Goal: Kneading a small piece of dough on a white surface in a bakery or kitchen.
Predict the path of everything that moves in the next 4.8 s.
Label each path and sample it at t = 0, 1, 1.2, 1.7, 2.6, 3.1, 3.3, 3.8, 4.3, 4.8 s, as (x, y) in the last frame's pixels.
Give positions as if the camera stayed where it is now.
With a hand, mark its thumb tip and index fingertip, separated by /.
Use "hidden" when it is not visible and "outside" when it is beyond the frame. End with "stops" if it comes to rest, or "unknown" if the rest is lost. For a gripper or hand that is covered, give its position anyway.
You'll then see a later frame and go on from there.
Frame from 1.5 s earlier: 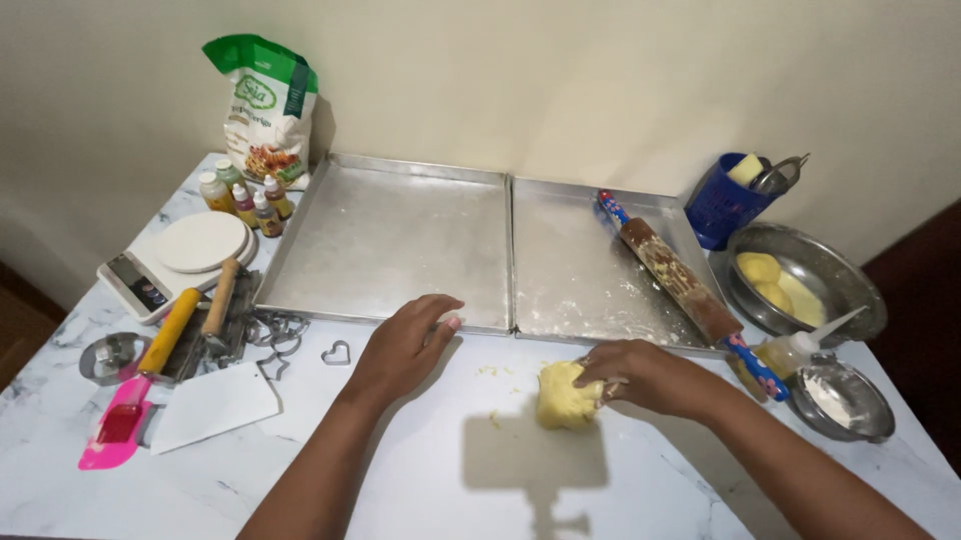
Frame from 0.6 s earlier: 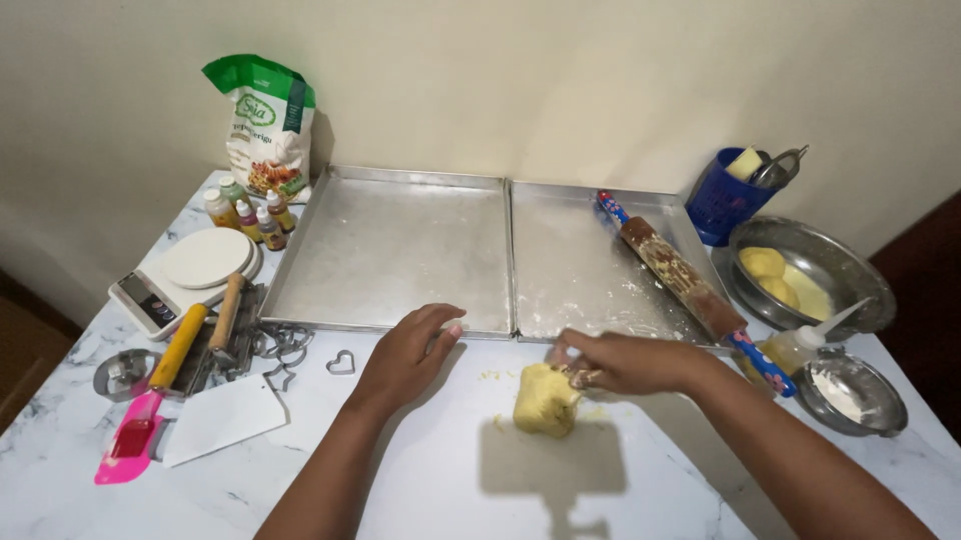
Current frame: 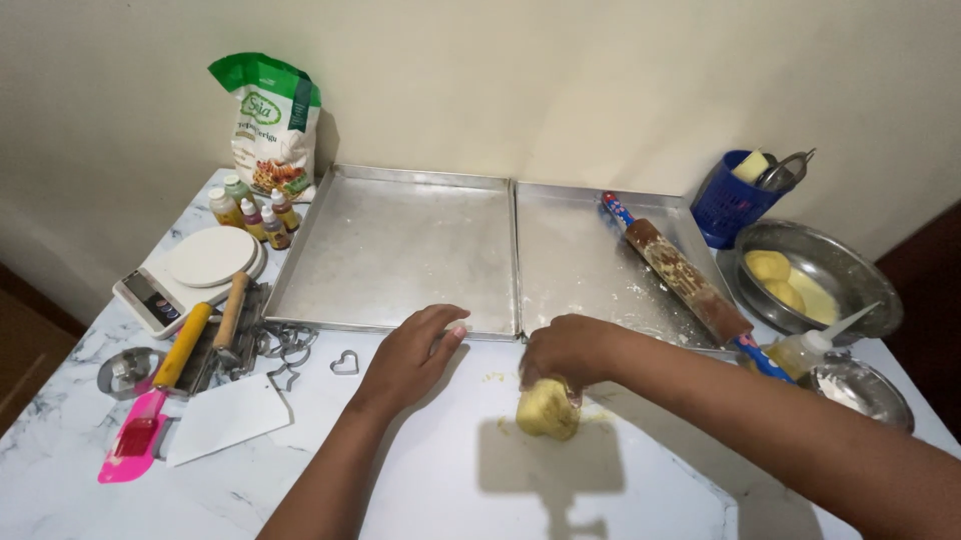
small yellow dough lump: (548, 407) (529, 408) (532, 408) (553, 381) (608, 385) (633, 403) (607, 407) (528, 405) (537, 403) (532, 409)
right hand: (576, 397)/(525, 386) (538, 386)/(532, 388) (545, 417)/(528, 401) (518, 427)/(504, 414) (647, 399)/(623, 378) (674, 417)/(636, 380) (644, 419)/(610, 390) (560, 408)/(536, 399) (570, 404)/(546, 360) (563, 402)/(502, 379)

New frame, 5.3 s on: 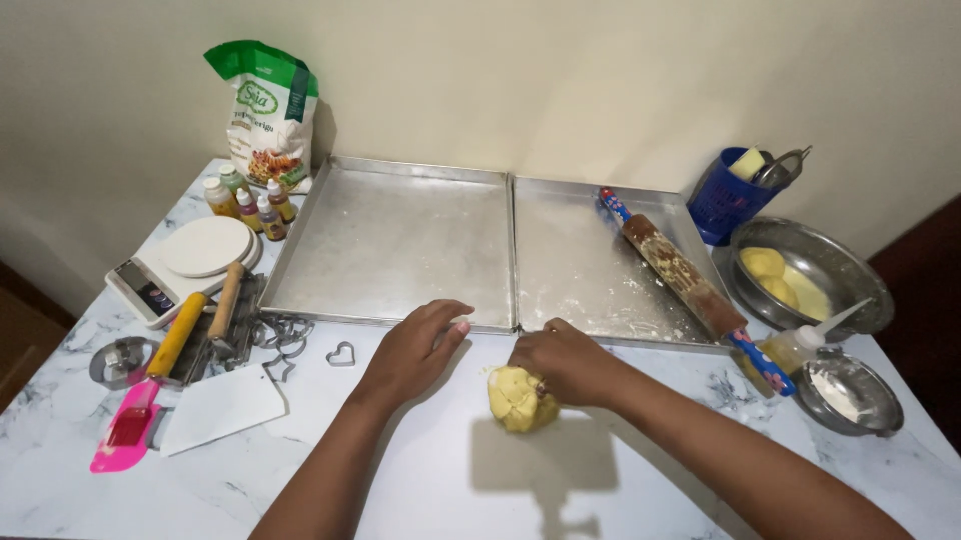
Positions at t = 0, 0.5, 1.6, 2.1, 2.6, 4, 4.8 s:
small yellow dough lump: (520, 399) (511, 395) (563, 390) (594, 385) (565, 390) (508, 385) (504, 384)
right hand: (537, 392)/(518, 380) (522, 415)/(498, 352) (589, 402)/(566, 401) (634, 402)/(586, 356) (595, 409)/(566, 373) (534, 375)/(491, 356) (635, 398)/(589, 356)

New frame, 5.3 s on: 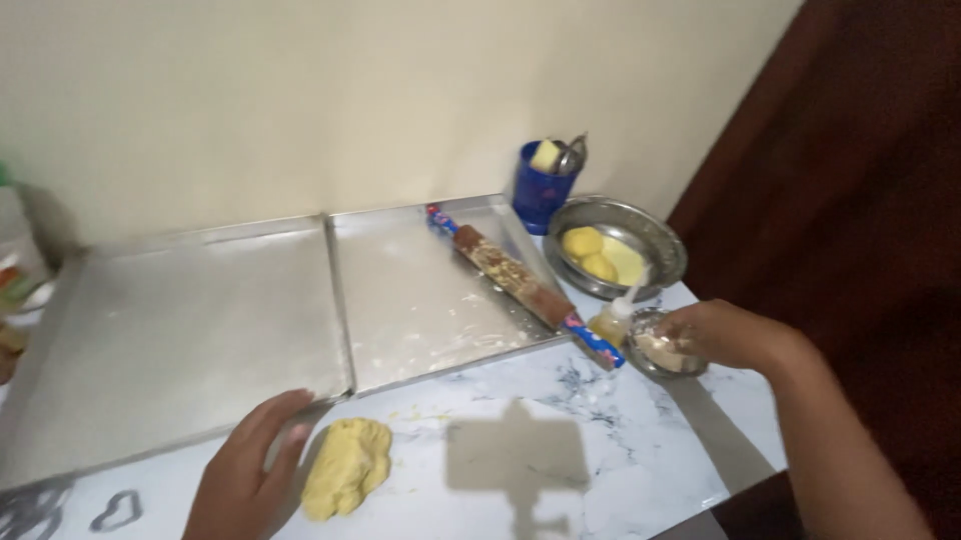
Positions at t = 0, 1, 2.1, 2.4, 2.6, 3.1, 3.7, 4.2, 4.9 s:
small yellow dough lump: (347, 467) (347, 467) (347, 467) (347, 467) (347, 467) (362, 440) (388, 442) (442, 438) (402, 459)
left hand: (301, 431)/(304, 401) (297, 427)/(299, 399) (280, 428)/(284, 395) (280, 425)/(284, 396) (280, 424)/(286, 396) (265, 420)/(272, 393) stops
right hand: (674, 348)/(657, 338) (662, 333)/(649, 324) (455, 385)/(443, 373) (459, 392)/(437, 386) (449, 402)/(420, 399) (333, 530)/(307, 510) (411, 474)/(377, 450) (479, 462)/(428, 401) (437, 457)/(397, 440)

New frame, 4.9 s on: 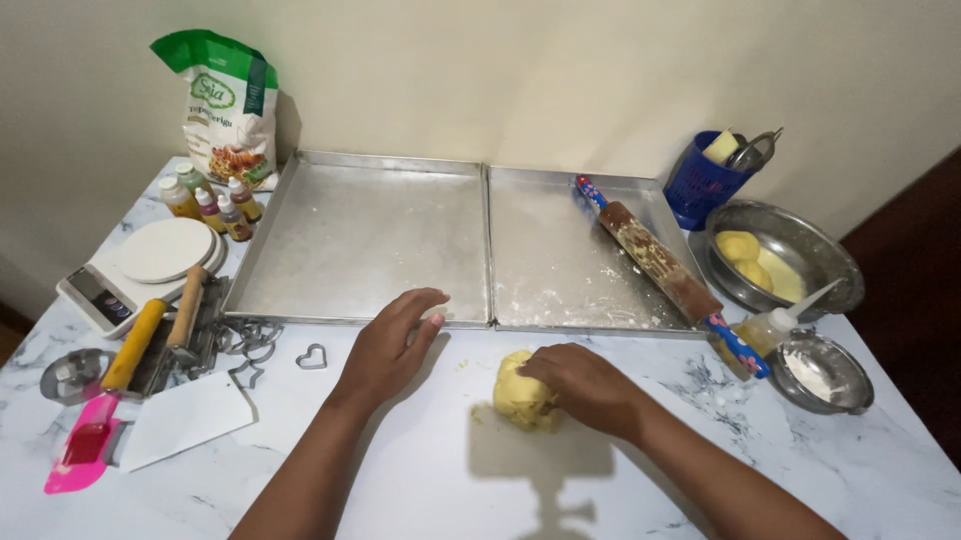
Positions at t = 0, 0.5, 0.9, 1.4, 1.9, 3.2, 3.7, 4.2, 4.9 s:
small yellow dough lump: (524, 390) (506, 383) (505, 383) (503, 392) (496, 400) (495, 425) (470, 393) (476, 387) (512, 384)
right hand: (554, 400)/(522, 373) (540, 379)/(506, 359) (527, 377)/(486, 346) (533, 394)/(486, 367) (517, 383)/(492, 365) (532, 430)/(507, 422) (487, 370)/(480, 378) (497, 394)/(483, 381) (471, 403)/(453, 376)

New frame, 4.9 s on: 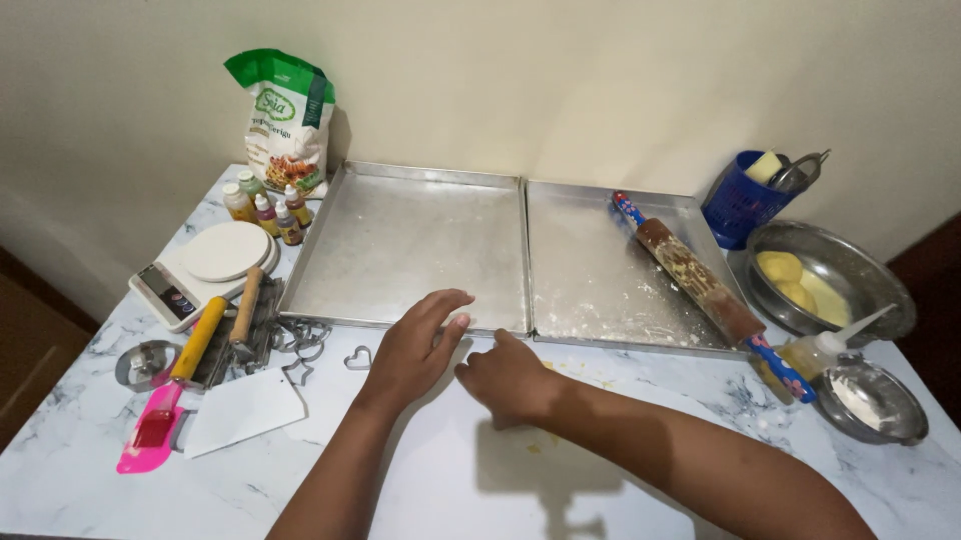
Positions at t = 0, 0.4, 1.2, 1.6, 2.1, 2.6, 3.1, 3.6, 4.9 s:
small yellow dough lump: (542, 398) (566, 398) (546, 431) (524, 410) (523, 403) (520, 415) (506, 415) (522, 415) (522, 417)
left hand: (464, 316)/(469, 300) (470, 319)/(473, 300) (473, 322)/(477, 306) (472, 321)/(476, 305) (472, 320)/(474, 304) (472, 320)/(477, 303) (474, 319)/(478, 303) (472, 318)/(476, 303) (455, 328)/(456, 314)
right hand: (501, 413)/(484, 384) (583, 418)/(553, 381) (565, 446)/(546, 427) (537, 428)/(520, 414) (557, 418)/(512, 394) (545, 429)/(492, 385) (531, 406)/(516, 400) (541, 403)/(514, 391) (541, 409)/(511, 391)

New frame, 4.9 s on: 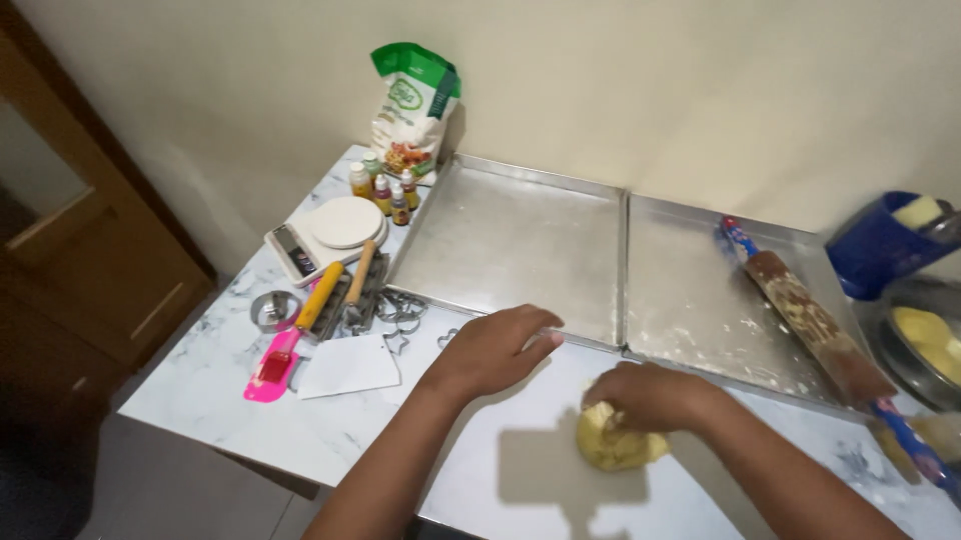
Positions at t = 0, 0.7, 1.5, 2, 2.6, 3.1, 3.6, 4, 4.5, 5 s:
small yellow dough lump: (616, 436) (616, 418) (636, 424) (657, 439) (719, 456) stops
white plastic dough scraper: (350, 366) (353, 369) (444, 371) (599, 393) (661, 438) (662, 465) (661, 466) (661, 467) (660, 468) hidden
left hand: (554, 335)/(554, 321) (352, 380)/(369, 330) (428, 370)/(435, 372) (559, 372)/(568, 373) (624, 411)/(635, 418) (636, 441)/(636, 443) (631, 448)/(639, 451) (639, 456)/(636, 458) (635, 449)/(645, 451) (687, 500)/(638, 450)
right hand: (623, 432)/(592, 407) (632, 426)/(627, 398) (659, 423)/(628, 391) (645, 409)/(634, 392) (696, 394)/(682, 362) (697, 402)/(682, 375) (695, 400)/(682, 371) (695, 397)/(683, 370) (698, 403)/(683, 370) (702, 407)/(686, 377)

